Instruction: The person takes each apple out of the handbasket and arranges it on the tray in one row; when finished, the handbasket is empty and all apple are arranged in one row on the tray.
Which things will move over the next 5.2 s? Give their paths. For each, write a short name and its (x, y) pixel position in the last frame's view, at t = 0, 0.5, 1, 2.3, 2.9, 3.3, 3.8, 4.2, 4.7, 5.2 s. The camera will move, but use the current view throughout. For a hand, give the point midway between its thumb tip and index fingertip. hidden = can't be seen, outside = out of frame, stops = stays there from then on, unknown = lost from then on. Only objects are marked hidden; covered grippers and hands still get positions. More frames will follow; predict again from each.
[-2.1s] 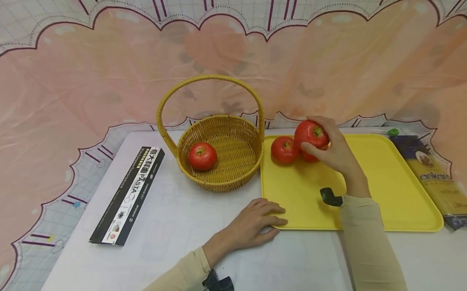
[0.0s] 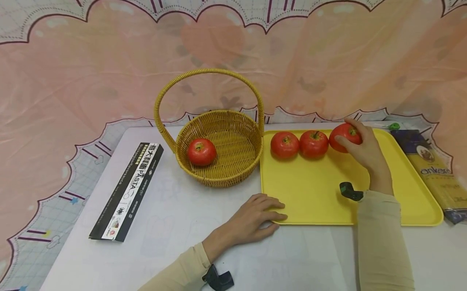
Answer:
right hand: (336, 127) (337, 131) (334, 133) (332, 128) (314, 128) (287, 133) (256, 139) (234, 148) (217, 155) (202, 158)

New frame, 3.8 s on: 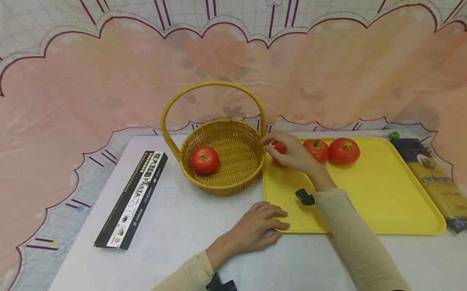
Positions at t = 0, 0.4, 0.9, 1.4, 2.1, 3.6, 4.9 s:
red apple: (205, 160) (205, 160) (205, 160) (205, 160) (204, 162) (225, 159) (245, 156)
right hand: (258, 147) (237, 155) (220, 162) (205, 165) (195, 168) (213, 163) (234, 157)

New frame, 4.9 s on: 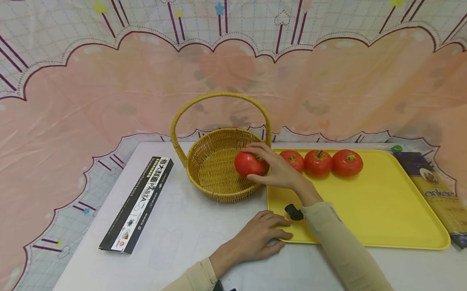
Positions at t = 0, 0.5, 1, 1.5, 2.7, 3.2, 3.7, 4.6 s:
red apple: (250, 163) (261, 161) (275, 157) (294, 151) (331, 143) (343, 141) (353, 141) (369, 146)
right hand: (240, 164) (253, 161) (268, 156) (287, 147) (325, 137) (337, 136) (347, 134) (357, 142)

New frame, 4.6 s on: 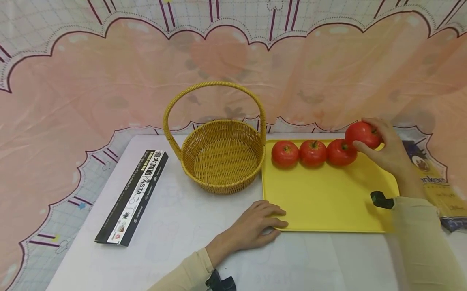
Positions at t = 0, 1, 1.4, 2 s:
red apple: (363, 136) (369, 139) (369, 145) (366, 149)
right hand: (352, 132) (358, 134) (357, 141) (353, 148)

